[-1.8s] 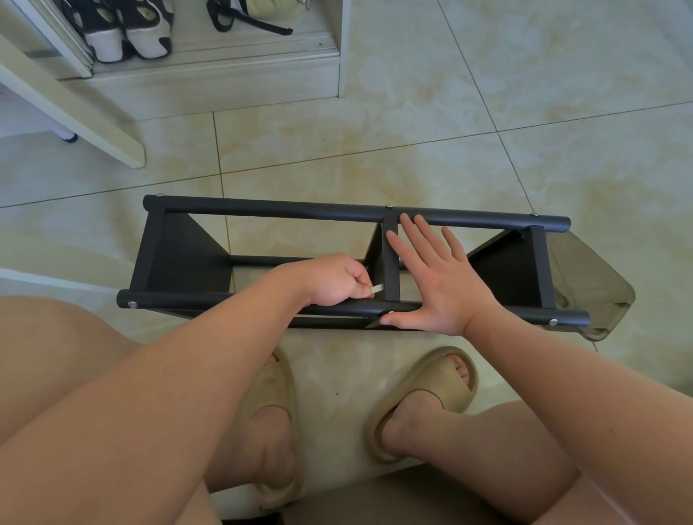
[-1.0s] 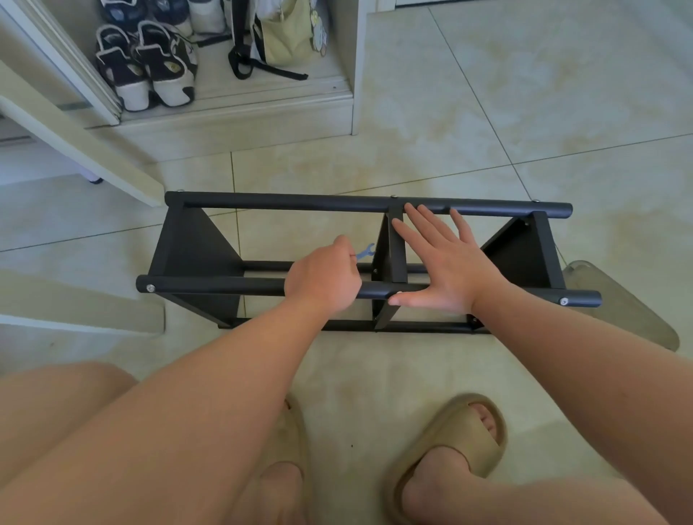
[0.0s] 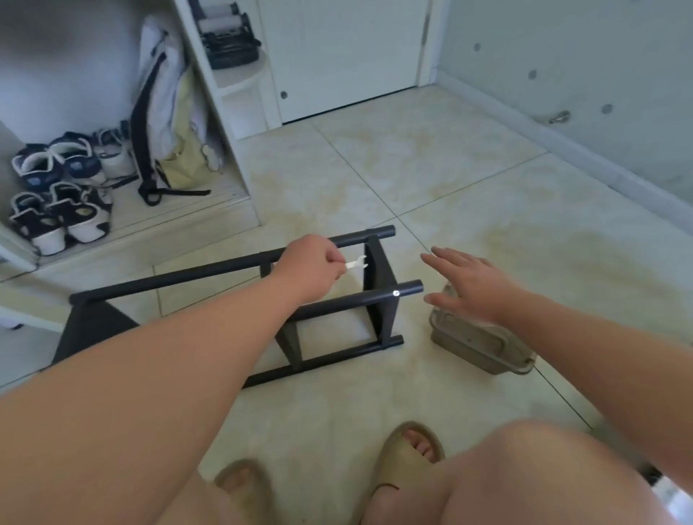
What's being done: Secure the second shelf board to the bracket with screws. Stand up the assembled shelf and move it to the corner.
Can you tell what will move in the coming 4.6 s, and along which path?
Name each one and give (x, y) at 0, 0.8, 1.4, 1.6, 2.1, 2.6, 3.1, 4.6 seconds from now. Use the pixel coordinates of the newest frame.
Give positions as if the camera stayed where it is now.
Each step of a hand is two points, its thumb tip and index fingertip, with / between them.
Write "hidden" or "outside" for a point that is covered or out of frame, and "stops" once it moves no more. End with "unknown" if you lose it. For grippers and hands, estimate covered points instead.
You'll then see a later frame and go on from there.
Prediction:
black three-tier shelf: (265, 308) (265, 308) (265, 308) (259, 309) (262, 316) (263, 266) (322, 193) (307, 176)
small silver wrench: (354, 263) (470, 334) (456, 318) stops
left hand: (340, 263)/(342, 275) (468, 328)/(470, 328) (399, 304)/(404, 306) (348, 301)/(350, 292) (324, 297)/(338, 293) (308, 214)/(314, 209) (268, 142)/(266, 131) (257, 221)/(233, 196)
right hand: (424, 292)/(422, 248) (500, 344)/(499, 329) (446, 283)/(439, 261) (409, 283)/(405, 261) (398, 294)/(402, 289) (389, 182)/(391, 158) (370, 52)/outside (348, 145)/(353, 84)

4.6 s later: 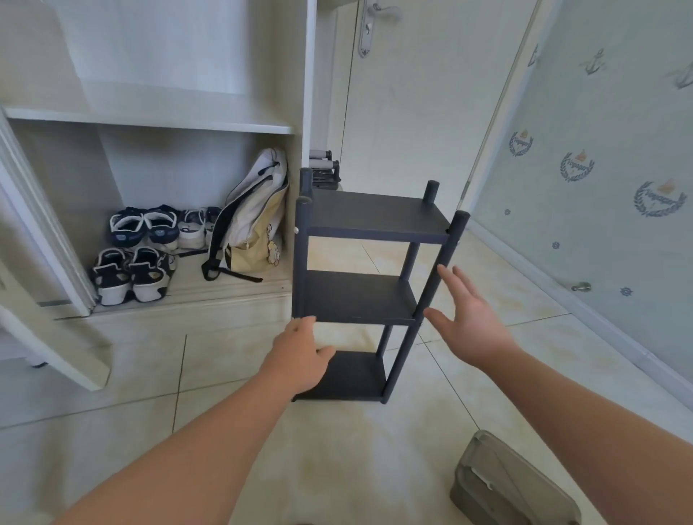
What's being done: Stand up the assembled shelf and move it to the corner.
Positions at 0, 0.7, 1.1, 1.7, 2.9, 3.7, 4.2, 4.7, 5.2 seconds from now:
black three-tier shelf: (357, 296) (357, 296) (357, 296) (357, 296) (368, 280) (457, 169) (485, 141) (532, 139) (551, 160)
left hand: (330, 344)/(311, 314) (323, 406)/(310, 374) (315, 408)/(297, 379) (364, 171)/(324, 163) (325, 178)/(308, 195) (424, 88)/(412, 101) (458, 80)/(449, 91) (511, 92)/(502, 101) (537, 126)/(527, 134)
right hand: (429, 306)/(441, 261) (355, 407)/(363, 363) (361, 407)/(358, 366) (470, 183)/(454, 162) (440, 197)/(441, 209) (527, 107)/(526, 107) (543, 97)/(545, 105) (585, 110)/(588, 119) (592, 141)/(596, 151)

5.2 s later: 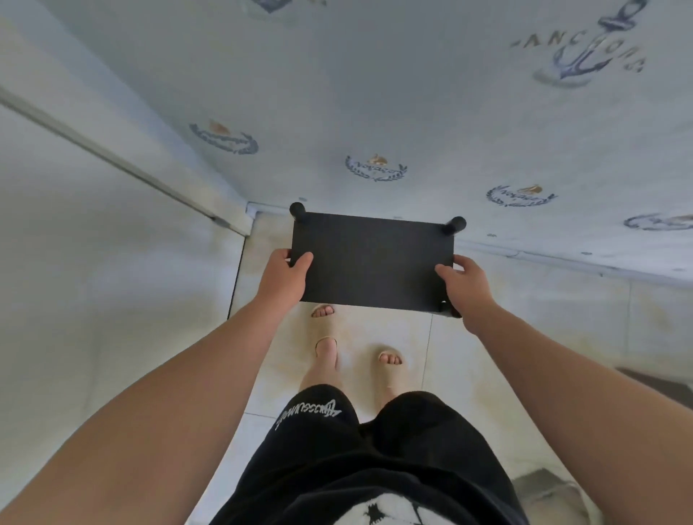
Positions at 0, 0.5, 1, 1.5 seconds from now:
black three-tier shelf: (374, 262) (373, 218) (377, 212) (374, 210)
left hand: (307, 249)/(295, 250) (321, 205)/(310, 209) (325, 201)/(313, 205) (332, 206)/(317, 189)
right hand: (444, 265)/(449, 255) (432, 223)/(438, 220) (434, 219)/(442, 213) (422, 230)/(438, 207)

